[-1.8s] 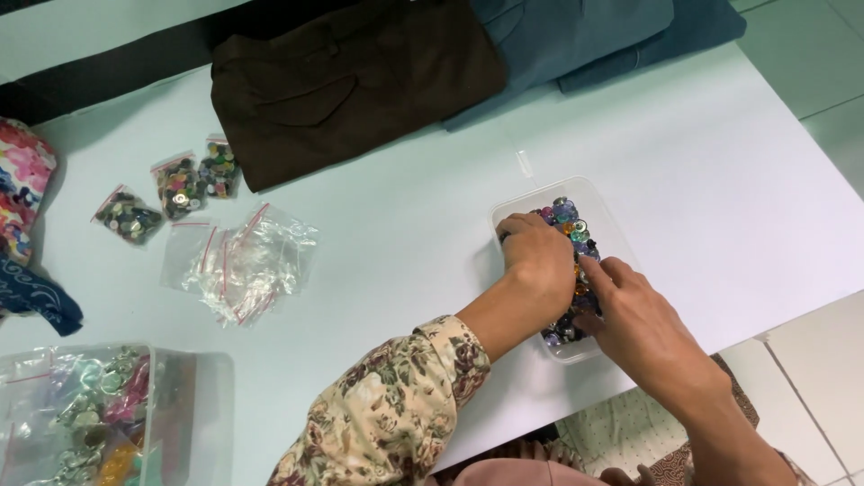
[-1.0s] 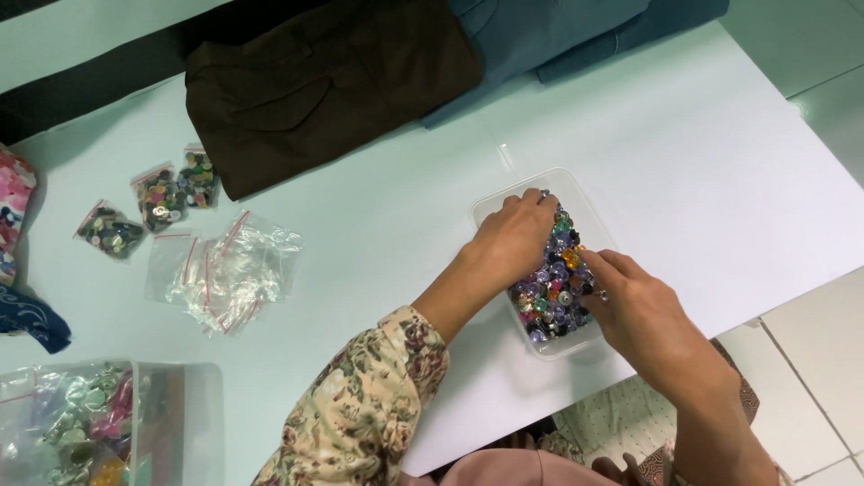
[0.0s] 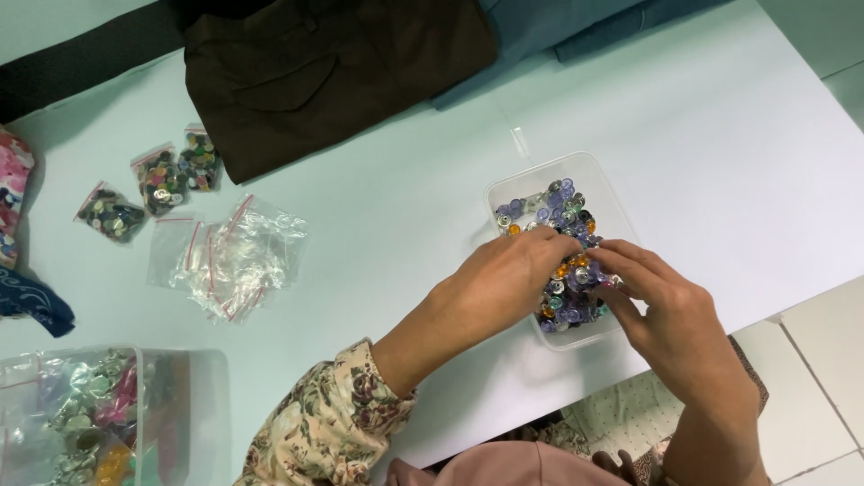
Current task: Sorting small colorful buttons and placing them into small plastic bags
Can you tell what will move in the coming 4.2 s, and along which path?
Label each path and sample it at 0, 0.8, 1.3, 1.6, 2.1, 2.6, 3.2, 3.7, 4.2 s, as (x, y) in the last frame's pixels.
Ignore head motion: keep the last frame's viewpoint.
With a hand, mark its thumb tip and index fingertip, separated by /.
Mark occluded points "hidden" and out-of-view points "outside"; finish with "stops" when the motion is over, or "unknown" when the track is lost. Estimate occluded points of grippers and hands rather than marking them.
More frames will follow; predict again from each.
left hand: (528, 274)/(580, 249) (556, 266)/(558, 274) (556, 259)/(560, 265) (542, 288)/(533, 263) (405, 288)/(400, 275) (400, 285)/(393, 264) (492, 281)/(490, 271) (536, 271)/(535, 279) (540, 277)/(528, 265)
right hand: (599, 293)/(590, 252) (584, 288)/(576, 269) (583, 290)/(576, 268) (562, 286)/(552, 265) (417, 280)/(411, 271) (412, 273)/(405, 258) (527, 282)/(514, 268) (551, 296)/(559, 276) (549, 295)/(555, 271)

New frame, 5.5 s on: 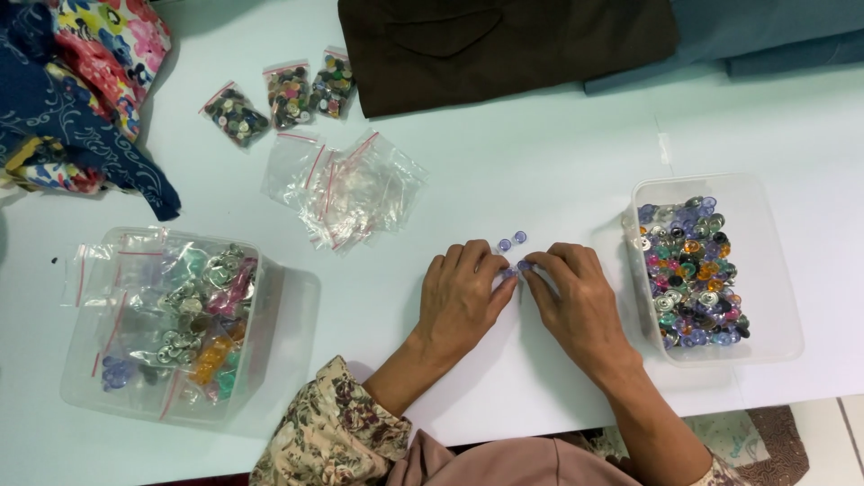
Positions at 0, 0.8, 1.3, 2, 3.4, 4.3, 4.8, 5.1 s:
left hand: (513, 279)/(499, 268) (542, 277)/(536, 261) (630, 284)/(644, 293) (647, 287)/(649, 290) (523, 303)/(506, 290) (670, 333)/(663, 334) (658, 323)/(665, 333) (665, 319)/(670, 323)
right hand: (533, 269)/(532, 261) (560, 311)/(556, 288) (671, 329)/(673, 312) (666, 325)/(675, 312) (534, 298)/(531, 283) (702, 343)/(708, 322) (705, 334)/(693, 325) (704, 329)/(700, 324)

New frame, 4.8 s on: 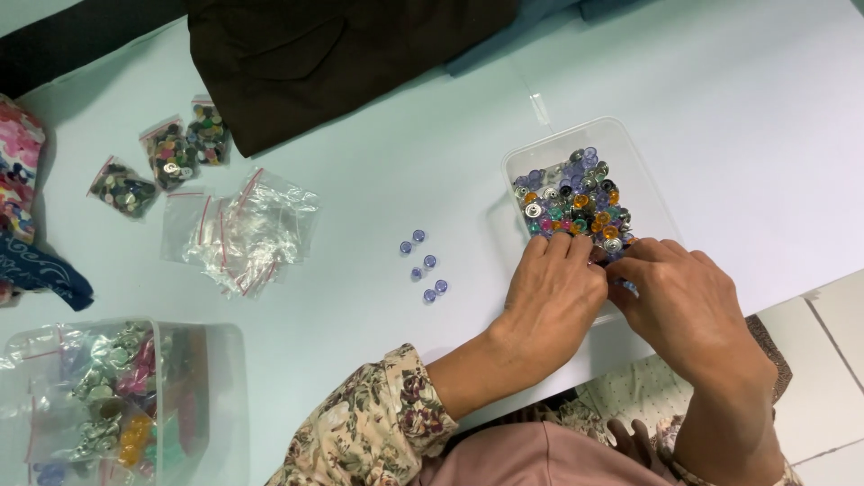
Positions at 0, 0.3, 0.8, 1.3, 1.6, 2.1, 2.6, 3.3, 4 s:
purple button: hidden hidden (582, 273) (454, 319) (447, 316) (451, 309) stops
left hand: (571, 287)/(580, 295) (576, 282)/(583, 284) (558, 285)/(552, 268) (439, 337)/(430, 322) (435, 327)/(426, 314) (437, 320)/(432, 307) (572, 290)/(578, 297) (581, 268)/(586, 286) (580, 257)/(584, 269)
right hand: (621, 286)/(611, 279) (617, 281)/(614, 277) (579, 286)/(581, 266) (453, 326)/(449, 308) (448, 324)/(443, 303) (458, 339)/(449, 313) (613, 298)/(614, 277) (632, 279)/(637, 294) (619, 276)/(629, 276)

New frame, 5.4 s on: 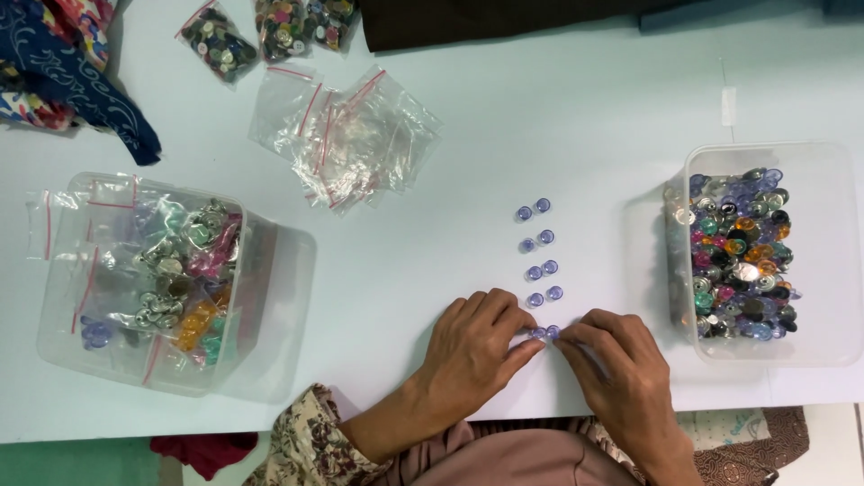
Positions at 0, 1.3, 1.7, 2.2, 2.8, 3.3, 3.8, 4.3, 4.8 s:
small clear zip bag: (281, 107) (281, 107) (281, 107) (281, 107) (296, 102) (459, 209) (519, 228) (489, 234) (494, 241)
pile of empty clear zip bags: (365, 142) (360, 141) (363, 164) (369, 182) (361, 170) stops
left hand: (541, 341)/(526, 325) (385, 175)/(323, 124) (387, 211)/(349, 167) (402, 216)/(353, 163) (398, 219)/(356, 163) (398, 209)/(381, 160) (519, 241)/(517, 226) (495, 228)/(475, 241) (520, 262)/(500, 222)
right hand: (559, 341)/(567, 330) (376, 157)/(371, 98) (374, 199)/(361, 157) (321, 125)/(285, 99) (294, 78)/(283, 74) (488, 210)/(470, 136) (558, 204)/(565, 143) (506, 261)/(510, 249) (507, 263)/(513, 263)

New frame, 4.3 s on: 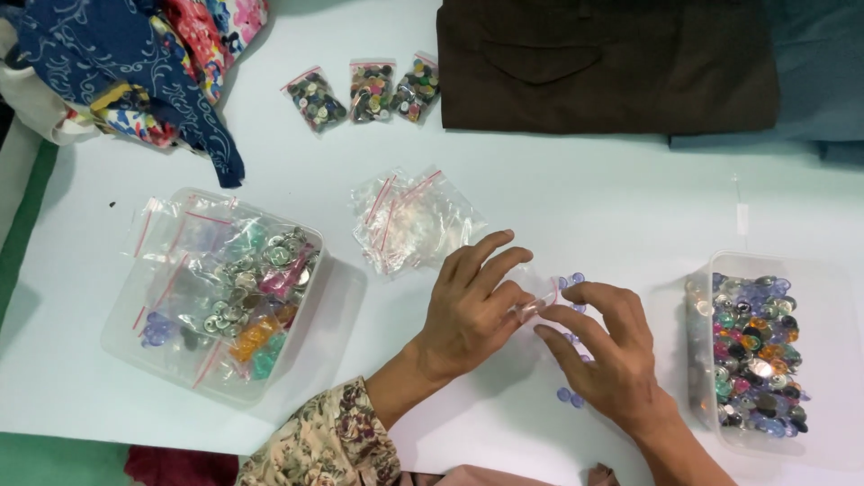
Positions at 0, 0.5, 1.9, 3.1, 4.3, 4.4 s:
purple button: (576, 278) (576, 278) (576, 280) (568, 293) hidden hidden
left hand: (537, 290)/(518, 299) (558, 323)/(542, 286) (540, 323)/(534, 262) (541, 323)/(535, 269) stops
right hand: (541, 321)/(549, 311) (542, 323)/(548, 324) (567, 286)/(580, 271) (559, 301)/(568, 282) (565, 316)/(572, 283) (568, 322)/(572, 288)

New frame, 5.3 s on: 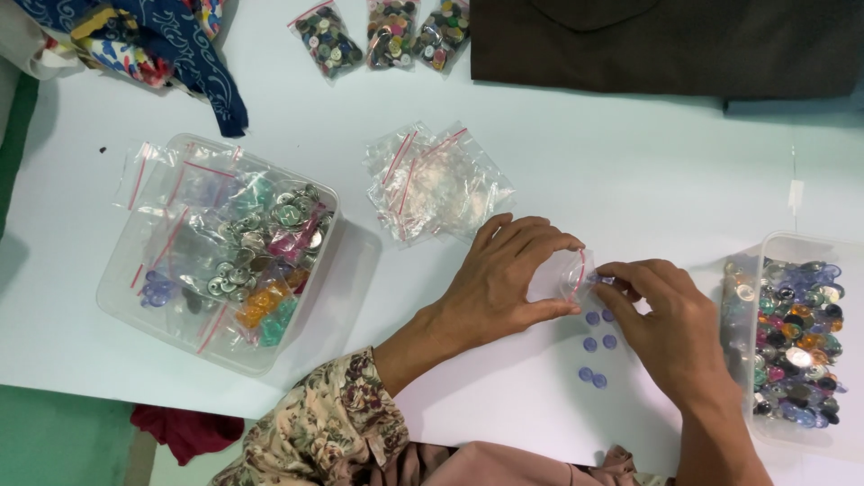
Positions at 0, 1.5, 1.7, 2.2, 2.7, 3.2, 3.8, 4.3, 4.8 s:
purple button: (593, 317) (593, 317) (594, 311) (599, 296) hidden hidden hidden hidden hidden
purple button: (607, 315) (607, 315) (606, 312) (609, 296) hidden hidden hidden hidden hidden
purple button: (590, 344) (590, 344) (590, 344) (590, 344) (590, 344) (590, 344) (591, 333) (607, 326) hidden
small clear zip bag: (563, 274) (565, 276) (564, 278) (564, 279) (564, 285) (568, 291) (569, 295) stops
left hand: (578, 310)/(576, 251) (578, 310)/(576, 251) (578, 311)/(575, 252) (578, 313)/(578, 255) (583, 317)/(583, 261) (582, 321)/(582, 265) (583, 326)/(583, 270) (583, 330)/(584, 275) (589, 337)/(588, 276)
right hand: (599, 292)/(603, 269) (591, 328)/(597, 294) (599, 322)/(590, 302) (600, 310)/(601, 287) (589, 303)/(602, 280) (602, 325)/(608, 298) (587, 344)/(590, 321) (605, 334)/(614, 315) (599, 316)/(619, 295)

